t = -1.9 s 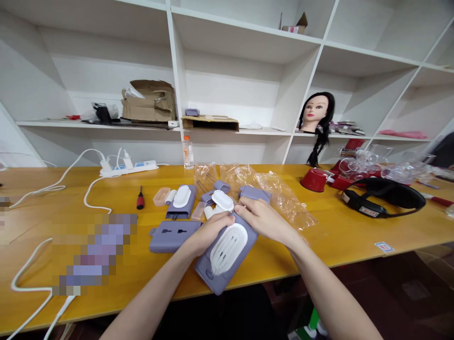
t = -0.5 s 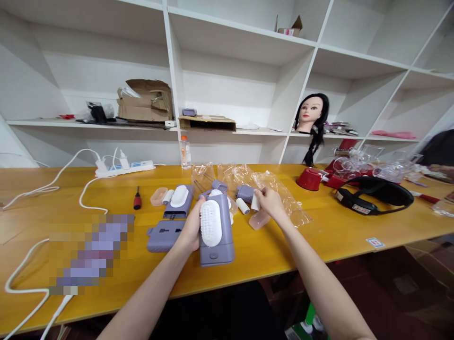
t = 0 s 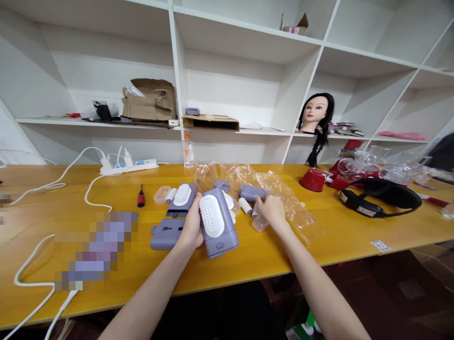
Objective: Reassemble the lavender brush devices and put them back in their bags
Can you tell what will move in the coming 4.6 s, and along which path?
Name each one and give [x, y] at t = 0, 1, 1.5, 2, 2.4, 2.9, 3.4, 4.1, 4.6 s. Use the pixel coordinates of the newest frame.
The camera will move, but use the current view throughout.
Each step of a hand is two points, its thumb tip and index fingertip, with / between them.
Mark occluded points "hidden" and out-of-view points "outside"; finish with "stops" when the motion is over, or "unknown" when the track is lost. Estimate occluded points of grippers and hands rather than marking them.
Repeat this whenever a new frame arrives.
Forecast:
lavender plastic case body: [219, 225] [218, 217] [225, 215] [218, 227] [223, 232] [221, 237] [200, 207] [231, 214] [229, 222]
white oval brush: [212, 216] [217, 219] [228, 228] [227, 216] [228, 220] [227, 223] [207, 193] [235, 206] [228, 216]
left hand: [204, 194]/[212, 200] [205, 197]/[204, 201] [205, 202]/[204, 182] [211, 197]/[218, 189] [216, 202]/[222, 197] [214, 204]/[220, 201] [182, 191]/[196, 182] [214, 202]/[216, 192] [219, 218]/[215, 201]
right hand: [257, 197]/[261, 201] [218, 247]/[221, 231] [232, 242]/[232, 223] [229, 231]/[233, 208] [222, 201]/[224, 202] [221, 205]/[224, 206] [209, 224]/[227, 188] [242, 238]/[241, 199] [240, 244]/[237, 205]

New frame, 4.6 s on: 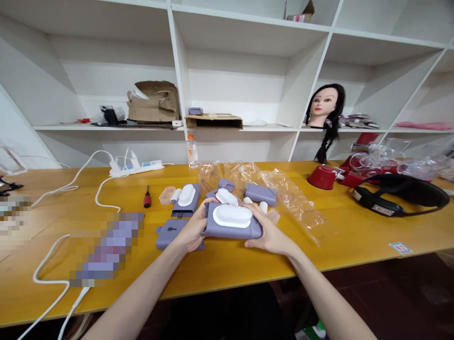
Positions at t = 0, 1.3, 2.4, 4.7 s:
lavender plastic case body: [233, 223] [229, 232] [210, 218] [216, 205]
white oval brush: [232, 216] [231, 225] [223, 208] [244, 221]
left hand: [222, 219]/[218, 202] [222, 218]/[229, 214] [202, 201]/[212, 199] unknown
right hand: [244, 245]/[241, 205] [236, 245]/[233, 211] [222, 213]/[225, 202] [220, 230]/[226, 226]

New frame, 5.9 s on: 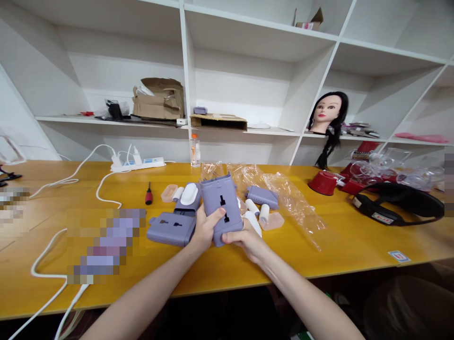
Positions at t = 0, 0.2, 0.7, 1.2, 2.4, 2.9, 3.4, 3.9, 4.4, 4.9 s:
lavender plastic case body: [222, 209] [222, 211] [223, 214] [225, 223] [221, 201] [222, 203] [221, 199] [222, 199] [217, 196] [222, 197]
left hand: [224, 206]/[222, 195] [222, 203]/[226, 200] [220, 206]/[234, 197] [220, 220]/[240, 209] unknown
right hand: [221, 239]/[221, 226] [223, 242]/[220, 224] [225, 245]/[222, 229] [223, 261]/[221, 239] [220, 230]/[216, 218] [222, 228]/[222, 222] [219, 226]/[223, 222] [220, 226]/[222, 220] [225, 227]/[229, 206] [226, 226]/[226, 204]

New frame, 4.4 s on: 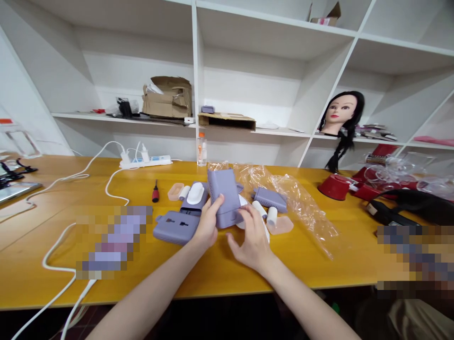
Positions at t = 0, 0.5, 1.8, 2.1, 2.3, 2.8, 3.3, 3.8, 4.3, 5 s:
lavender plastic case body: [225, 197] [230, 199] [237, 192] [238, 191] [238, 192] [235, 192] [258, 211] [254, 207] [260, 211] [248, 203]
left hand: [223, 194]/[226, 191] [231, 200]/[231, 195] [235, 216]/[234, 202] [238, 218]/[232, 200] [241, 216]/[233, 200] [242, 218]/[234, 199] [252, 241]/[248, 215] [252, 238]/[250, 226] [254, 244]/[252, 227] [251, 231]/[247, 218]

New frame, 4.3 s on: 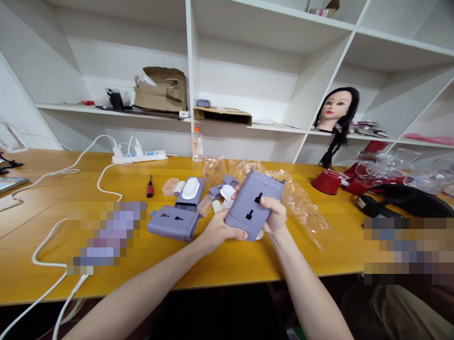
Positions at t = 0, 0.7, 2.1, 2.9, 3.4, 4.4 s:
lavender plastic case body: [254, 204] [243, 197] [225, 197] [222, 199] [218, 205] [216, 200]
left hand: [247, 236]/[247, 220] [245, 224]/[242, 212] [221, 194]/[225, 192] [218, 196]/[223, 191] [218, 197]/[224, 185] [232, 202]/[208, 182]
right hand: [259, 199]/[246, 184] [250, 186]/[243, 181] [228, 224]/[226, 216] [220, 232]/[223, 222] [219, 238]/[218, 224] [232, 215]/[235, 209]

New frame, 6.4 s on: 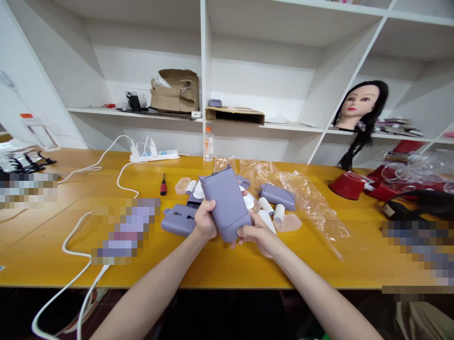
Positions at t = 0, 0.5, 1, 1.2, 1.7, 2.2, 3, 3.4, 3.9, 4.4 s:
lavender plastic case body: [227, 205] [231, 209] [232, 209] [232, 210] [225, 213] [232, 213] [221, 210] [223, 216] [229, 216] [236, 206]
left hand: [216, 200]/[232, 182] [228, 204]/[230, 189] unknown
right hand: [237, 233]/[233, 221] [233, 245]/[231, 230] [231, 244]/[230, 233] [233, 246]/[230, 234] [234, 249]/[229, 233] [236, 246]/[236, 235] [241, 238]/[237, 212] [241, 240]/[237, 214] [241, 244]/[237, 219] [236, 229]/[237, 227]

